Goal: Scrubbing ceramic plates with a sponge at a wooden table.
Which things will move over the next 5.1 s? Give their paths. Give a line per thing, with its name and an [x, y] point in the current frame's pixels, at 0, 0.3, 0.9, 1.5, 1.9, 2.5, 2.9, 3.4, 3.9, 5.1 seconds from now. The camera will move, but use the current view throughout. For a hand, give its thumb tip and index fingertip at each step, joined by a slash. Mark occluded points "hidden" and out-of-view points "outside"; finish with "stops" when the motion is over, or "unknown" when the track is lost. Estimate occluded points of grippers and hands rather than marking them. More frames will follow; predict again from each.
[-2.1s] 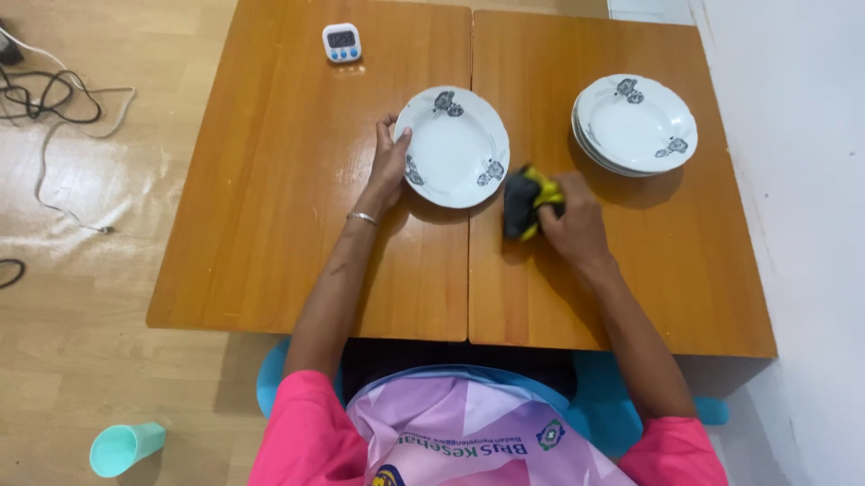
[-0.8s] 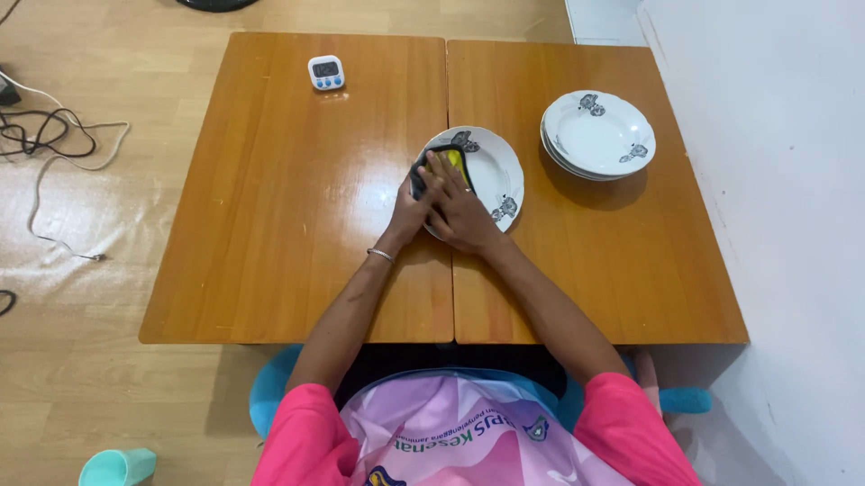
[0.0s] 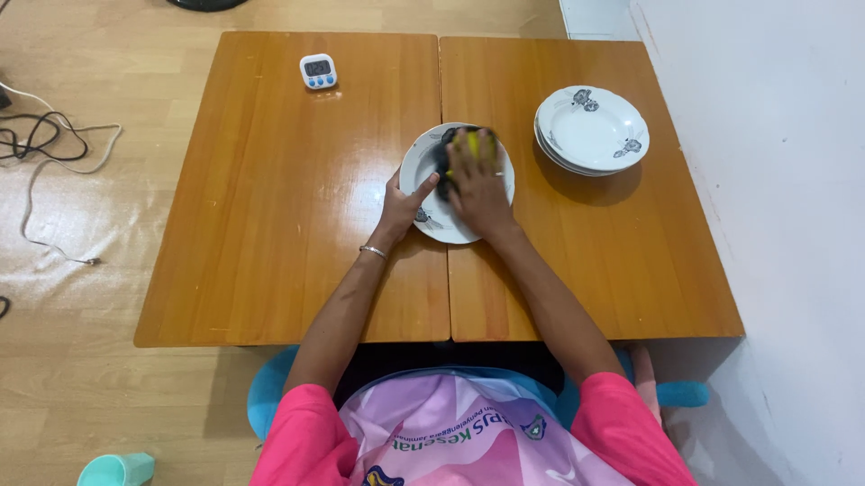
white floral ceramic plate: [457, 182] [454, 178] [454, 178] [455, 174] [454, 175] [455, 172] [455, 171] [459, 178] [444, 163] [443, 162]
yellow and black sponge cloth: [465, 157] [436, 183] [448, 164] [449, 160] [468, 154] [428, 188] [437, 173] [449, 158] [463, 167] [457, 185]
left hand: [437, 176]/[431, 163] [405, 165]/[421, 155] [432, 171]/[429, 162] [434, 168]/[431, 159] [435, 169]/[432, 162] [435, 168]/[431, 164] [433, 168]/[430, 162] [439, 172]/[434, 163] [416, 160]/[414, 157] [419, 160]/[415, 156]
right hand: [447, 187]/[450, 142] [417, 220]/[408, 170] [440, 202]/[429, 157] [459, 196]/[434, 160] [456, 188]/[459, 152] [429, 209]/[430, 176] [429, 213]/[421, 169] [458, 187]/[441, 152] [469, 197]/[451, 161] [468, 201]/[457, 177]

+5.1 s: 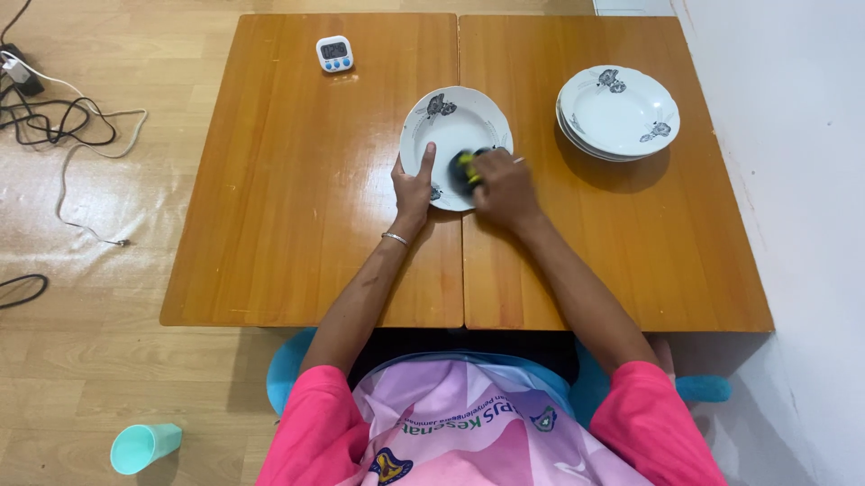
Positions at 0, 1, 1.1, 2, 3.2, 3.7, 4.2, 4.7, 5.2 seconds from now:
yellow and black sponge cloth: [472, 171] [449, 188] [457, 175] [475, 159] [472, 160] [464, 178] [446, 187] [466, 165] [475, 155]
right hand: [482, 188]/[472, 163] [466, 204]/[443, 188] [478, 190]/[454, 178] [485, 175]/[472, 157] [483, 177]/[469, 157] [478, 191]/[457, 186] [467, 200]/[438, 184] [479, 182]/[462, 157] [486, 173]/[472, 151]

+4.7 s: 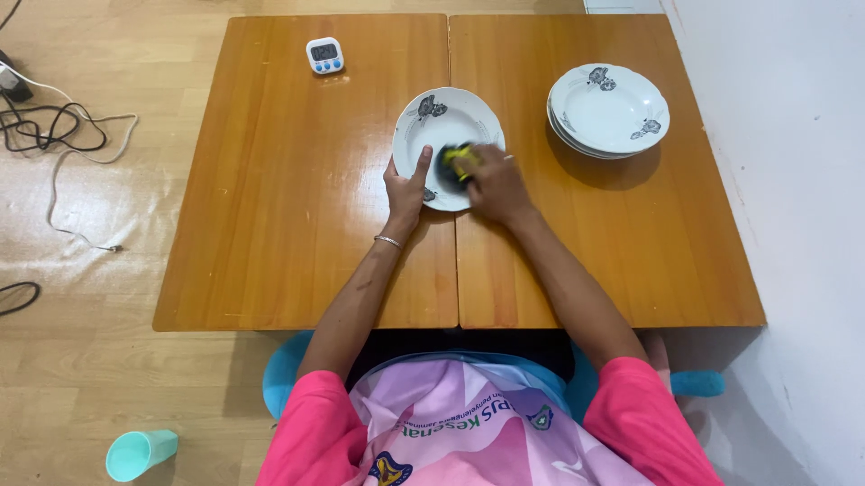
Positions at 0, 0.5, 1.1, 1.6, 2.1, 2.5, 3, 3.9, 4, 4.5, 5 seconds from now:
yellow and black sponge cloth: [459, 165] [468, 154] [446, 186] [465, 164] [446, 191] [445, 191] [454, 171] [442, 189] [455, 175] [473, 153] [461, 161]
right hand: [473, 181]/[456, 157] [480, 172]/[465, 151] [464, 199]/[450, 179] [475, 184]/[468, 154] [456, 214]/[441, 183] [454, 212]/[443, 183] [469, 186]/[456, 162] [463, 203]/[434, 186] [473, 186]/[445, 172] [484, 167]/[465, 150] [469, 182]/[450, 163]

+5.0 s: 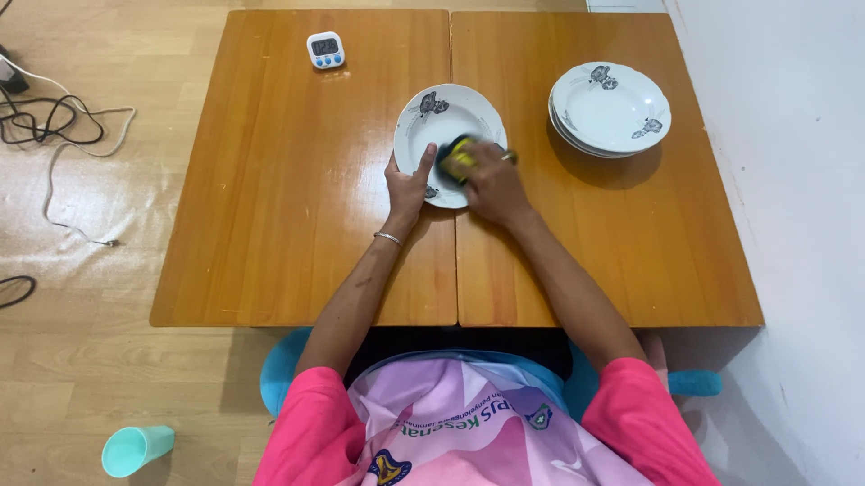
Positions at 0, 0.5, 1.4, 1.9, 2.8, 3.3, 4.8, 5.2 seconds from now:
yellow and black sponge cloth: [461, 159] [446, 180] [447, 173] [483, 133] [479, 144] [452, 166] [476, 149] [472, 155]
right hand: [469, 181]/[450, 162] [441, 209]/[430, 189] [455, 186]/[441, 167] [475, 164]/[472, 146] [473, 170]/[470, 145] [446, 198]/[439, 175] [478, 173]/[477, 151] [477, 174]/[470, 155]

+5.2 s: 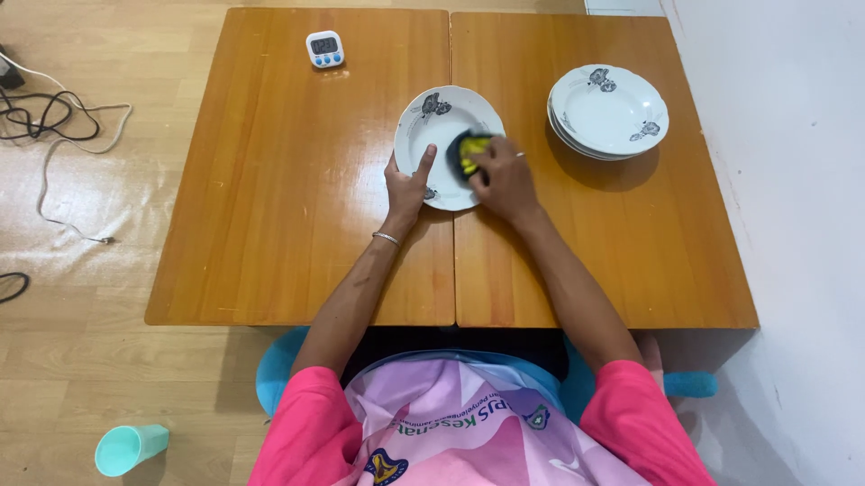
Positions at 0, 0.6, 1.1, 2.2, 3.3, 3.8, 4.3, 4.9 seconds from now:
yellow and black sponge cloth: [472, 155] [480, 146] [489, 136] [452, 163] [450, 166] [437, 175] [459, 158] [455, 160]
right hand: [477, 174]/[470, 155] [481, 173]/[464, 166] [478, 165]/[473, 152] [462, 191]/[443, 182] [454, 194]/[440, 185] [445, 203]/[430, 192] [467, 179]/[458, 167] [458, 181]/[452, 167]

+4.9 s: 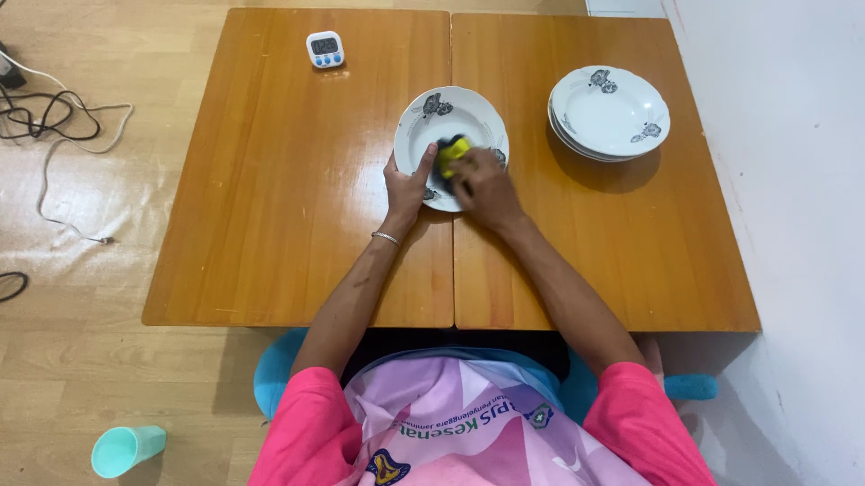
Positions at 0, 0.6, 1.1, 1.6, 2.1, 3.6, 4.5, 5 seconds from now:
white floral ceramic plate: [451, 149] [453, 148] [453, 149] [453, 148] [452, 147] [450, 148] [473, 166] [476, 167]
yellow and black sponge cloth: [454, 159] [446, 171] [467, 152] [457, 163] [449, 165] [439, 165] [446, 141] [490, 116]
left hand: [434, 148]/[425, 140] [433, 148]/[425, 142] [435, 147]/[428, 141] [435, 147]/[426, 141] [434, 146]/[427, 139] [430, 146]/[423, 141] [450, 160]/[444, 148] [461, 167]/[449, 149]
right hand: [456, 180]/[451, 166] [447, 192]/[439, 171] [467, 168]/[466, 155] [457, 180]/[456, 163] [456, 191]/[446, 170] [454, 192]/[435, 175] [448, 183]/[446, 158] [472, 155]/[483, 114]

